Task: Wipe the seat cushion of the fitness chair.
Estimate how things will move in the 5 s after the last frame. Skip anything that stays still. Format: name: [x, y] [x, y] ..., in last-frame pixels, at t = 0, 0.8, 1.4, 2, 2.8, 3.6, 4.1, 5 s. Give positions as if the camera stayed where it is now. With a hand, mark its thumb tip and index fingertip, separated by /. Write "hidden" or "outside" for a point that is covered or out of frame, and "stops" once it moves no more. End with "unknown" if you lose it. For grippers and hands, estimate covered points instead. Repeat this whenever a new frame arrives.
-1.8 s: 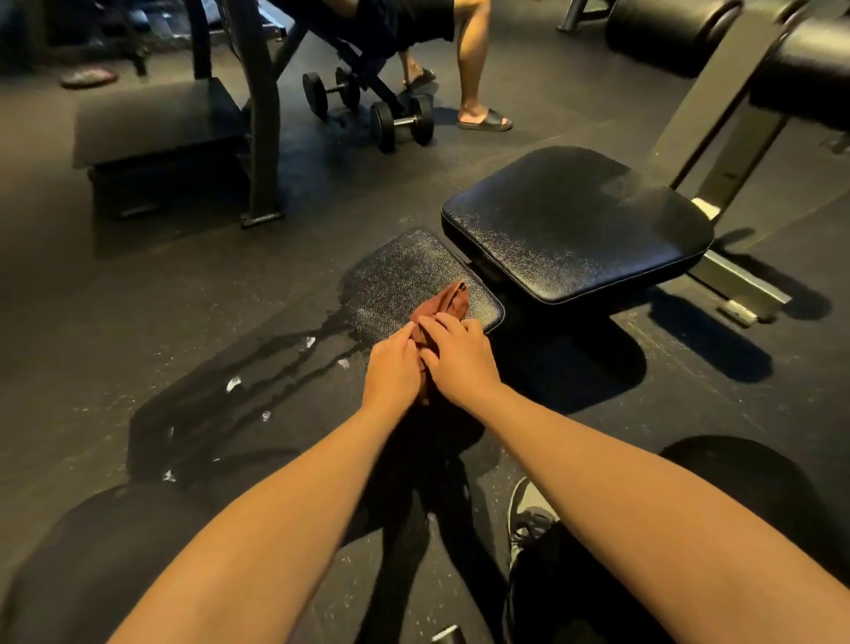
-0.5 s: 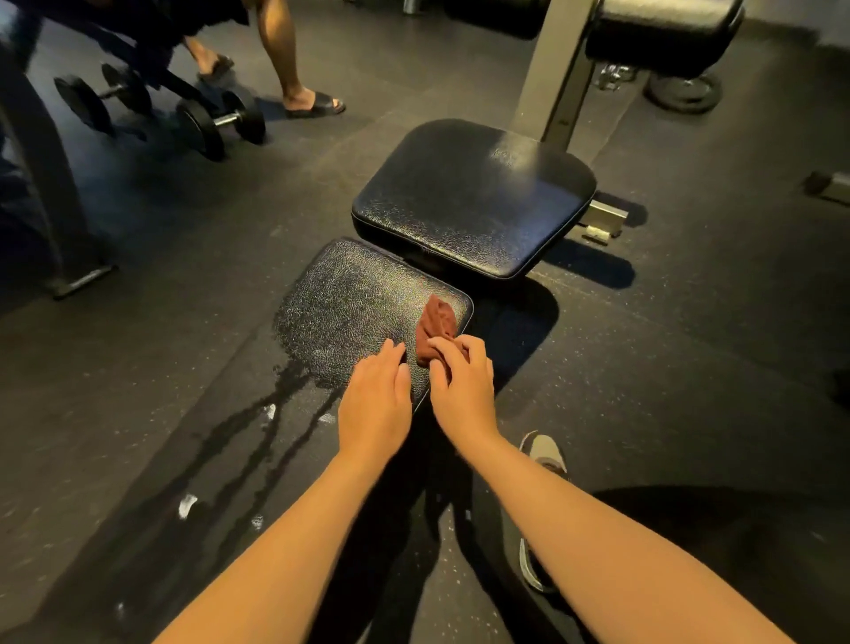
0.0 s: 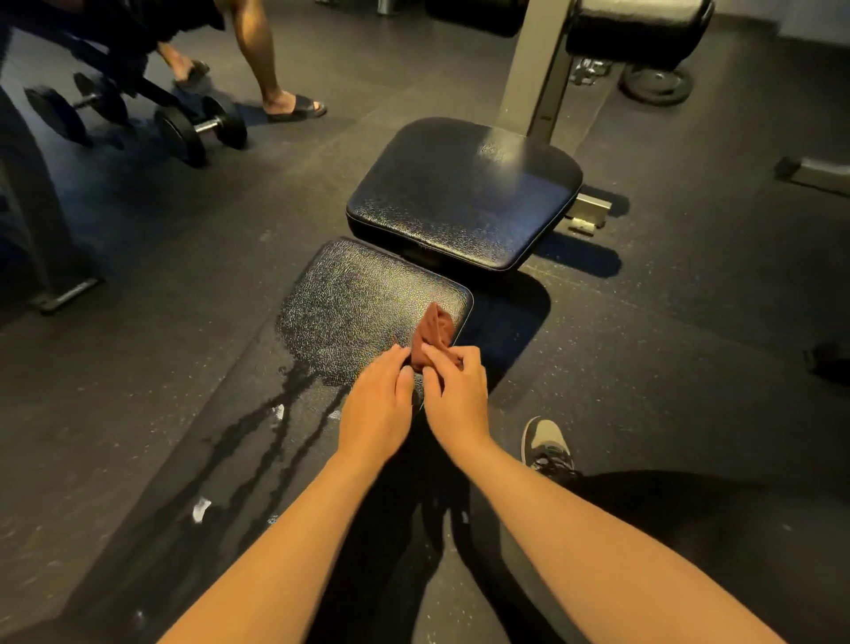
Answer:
reddish-brown cleaning cloth: [434, 336] [432, 346] [412, 370] [395, 381] [353, 370] [316, 304] [299, 348] [313, 404]
left hand: [406, 367]/[408, 350] [387, 413]/[383, 389] [375, 404]/[381, 394] [353, 397]/[369, 386] [271, 364]/[283, 348] [246, 334]/[262, 321] [237, 351]/[257, 343] [251, 390]/[261, 366]
right hand: [431, 367]/[426, 345] [423, 369]/[426, 346] [404, 399]/[401, 378] [372, 418]/[374, 398] [326, 360]/[345, 324] [290, 298]/[287, 271] [258, 345]/[261, 322] [283, 418]/[274, 381]

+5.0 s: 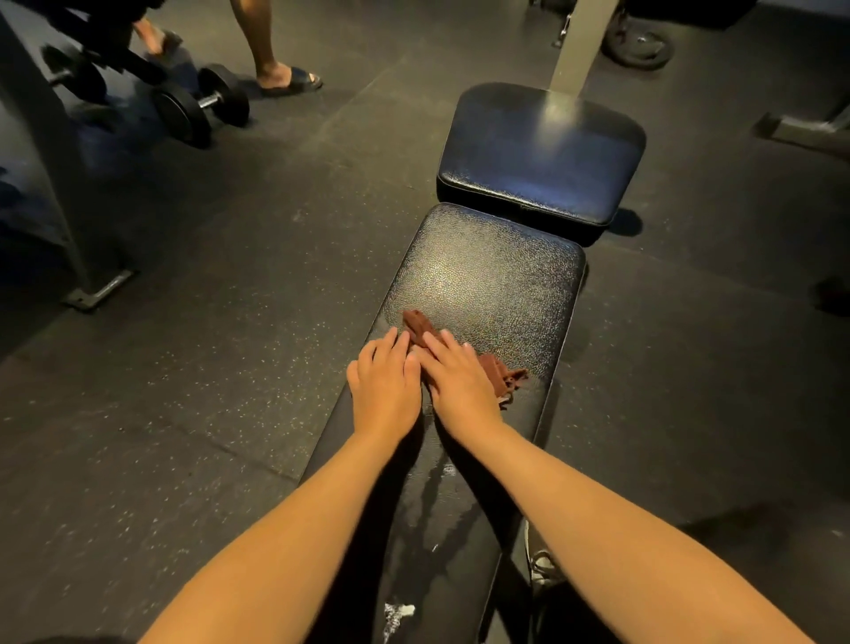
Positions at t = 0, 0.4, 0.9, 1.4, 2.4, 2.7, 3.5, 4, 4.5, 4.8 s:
reddish-brown cleaning cloth: [461, 361] [512, 370] [517, 355] [532, 357] [540, 341] [528, 375] [516, 355] [510, 370] [504, 365] [486, 378]
left hand: [410, 353]/[404, 331] [460, 363]/[451, 341] [507, 383]/[497, 369] [505, 409]/[497, 380] [511, 393]/[505, 366] [506, 407]/[498, 382] [471, 401]/[471, 386] [463, 402]/[464, 385] [459, 399]/[461, 378] [454, 393]/[458, 374]
right hand: [433, 377]/[418, 344] [478, 381]/[470, 349] [513, 391]/[501, 366] [542, 374]/[529, 359] [542, 355]/[541, 340] [527, 391]/[526, 378] [512, 374]/[518, 356] [515, 391]/[516, 370] [503, 384]/[504, 370] [491, 395]/[490, 376]

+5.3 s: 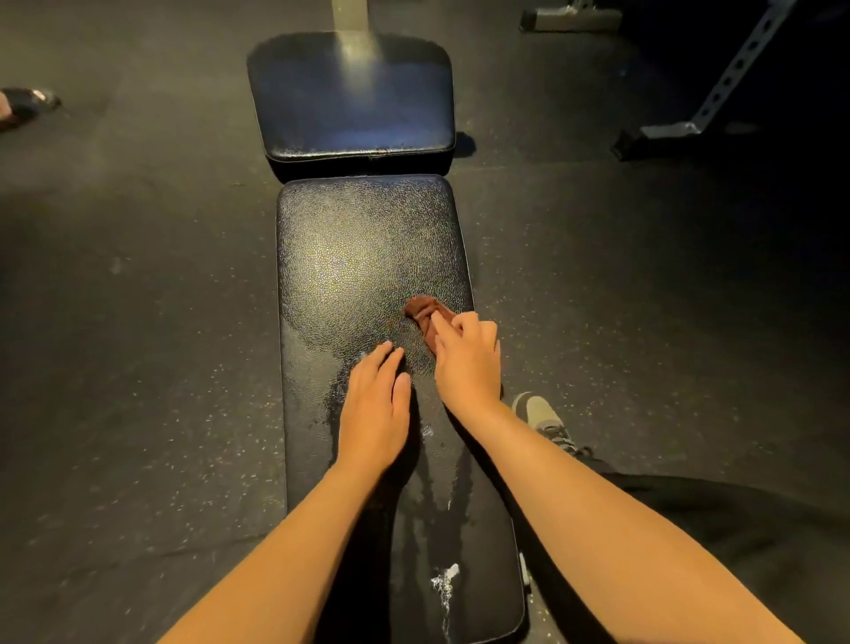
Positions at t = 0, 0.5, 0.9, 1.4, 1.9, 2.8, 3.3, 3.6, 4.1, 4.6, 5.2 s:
reddish-brown cleaning cloth: [432, 323] [435, 329] [440, 363] [428, 373] [389, 370] [375, 403] [355, 403] [332, 423] [320, 384] [314, 390] [356, 400]
left hand: [400, 373]/[396, 350] [373, 380]/[371, 357] [329, 395]/[326, 362] [322, 392]/[307, 357] [308, 391]/[279, 357] [299, 431]/[280, 391] [354, 437]/[338, 387] [305, 423]/[302, 386] [334, 395]/[325, 362] [311, 422]/[318, 389] [368, 417]/[354, 367]
right hand: [445, 345]/[438, 325] [444, 351]/[441, 326] [403, 354]/[400, 335] [361, 359]/[359, 338] [327, 367]/[313, 347] [319, 410]/[306, 389] [367, 387]/[363, 370] [338, 408]/[325, 413] [341, 391]/[339, 372] [348, 391]/[345, 375] [357, 392]/[354, 360]

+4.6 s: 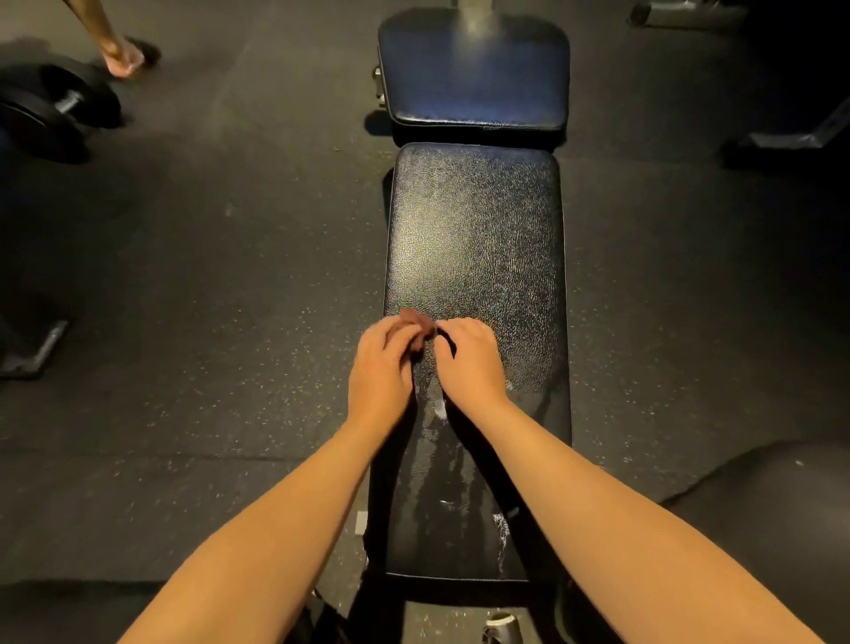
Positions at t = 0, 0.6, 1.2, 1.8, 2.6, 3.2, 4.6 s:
reddish-brown cleaning cloth: [413, 329] [451, 344] [456, 344] [481, 328] [497, 335] [505, 356] [551, 336]
left hand: [406, 357]/[417, 329] [461, 360]/[454, 314] [420, 354]/[421, 328] [443, 337]/[441, 316] [460, 345]/[459, 325] [455, 365]/[451, 342] [521, 387]/[514, 363]
right hand: [443, 335]/[440, 323] [452, 336]/[451, 309] [476, 329]/[466, 311] [503, 324]/[503, 297] [527, 338]/[503, 329] [516, 356]/[513, 337] [535, 356]/[535, 334]

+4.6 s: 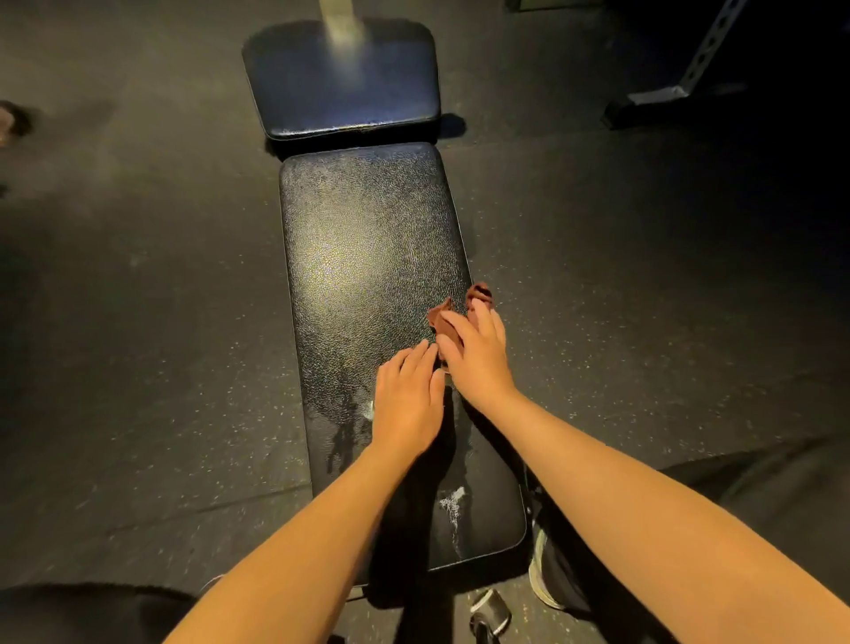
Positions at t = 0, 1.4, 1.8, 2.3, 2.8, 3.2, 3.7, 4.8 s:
reddish-brown cleaning cloth: [460, 316] [485, 392] [473, 376] [476, 382] [448, 404] [432, 397] [411, 411] [431, 410]
left hand: [438, 371]/[432, 349] [450, 399]/[451, 373] [444, 402]/[445, 376] [443, 420]/[447, 391] [396, 407]/[394, 381] [365, 413]/[366, 384] [363, 427]/[360, 394] [340, 448]/[330, 406]
right hand: [448, 338]/[446, 317] [477, 409]/[481, 380] [464, 389]/[470, 364] [460, 393]/[464, 366] [414, 409]/[414, 374] [403, 400]/[413, 365] [393, 407]/[391, 373] [402, 408]/[413, 376]

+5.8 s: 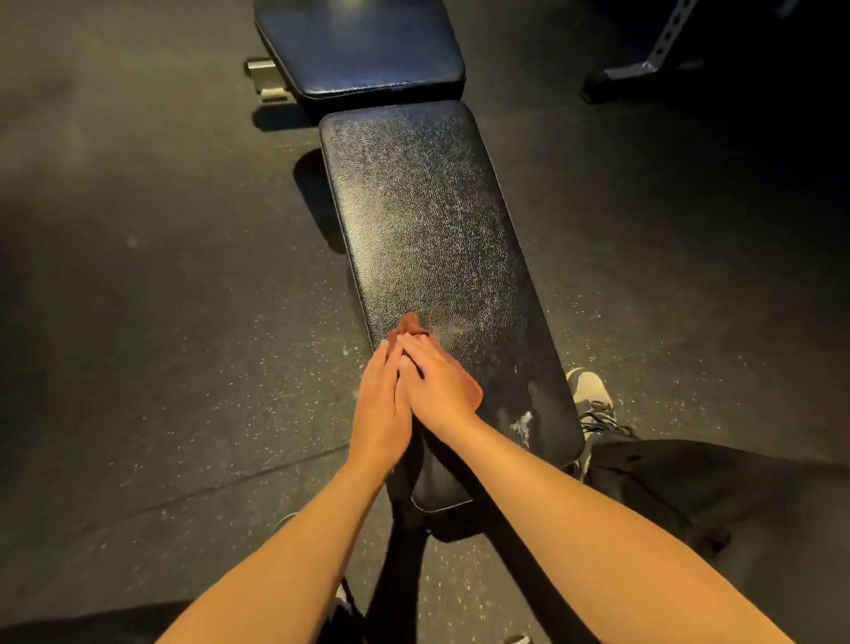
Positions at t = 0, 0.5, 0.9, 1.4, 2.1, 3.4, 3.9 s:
reddish-brown cleaning cloth: [432, 361] [420, 355] [423, 377] [442, 409] [440, 440] [542, 368] [548, 377]
left hand: [401, 371]/[397, 339] [424, 374]/[412, 325] [426, 393]/[430, 358] [442, 413]/[444, 385] [442, 441]/[443, 408] [467, 415]/[464, 383] [481, 432]/[479, 401]
right hand: [405, 359]/[400, 338] [455, 349]/[454, 331] [457, 375]/[458, 351] [462, 400]/[460, 373] [473, 425]/[473, 401] [536, 396]/[536, 361] [541, 410]/[541, 368]

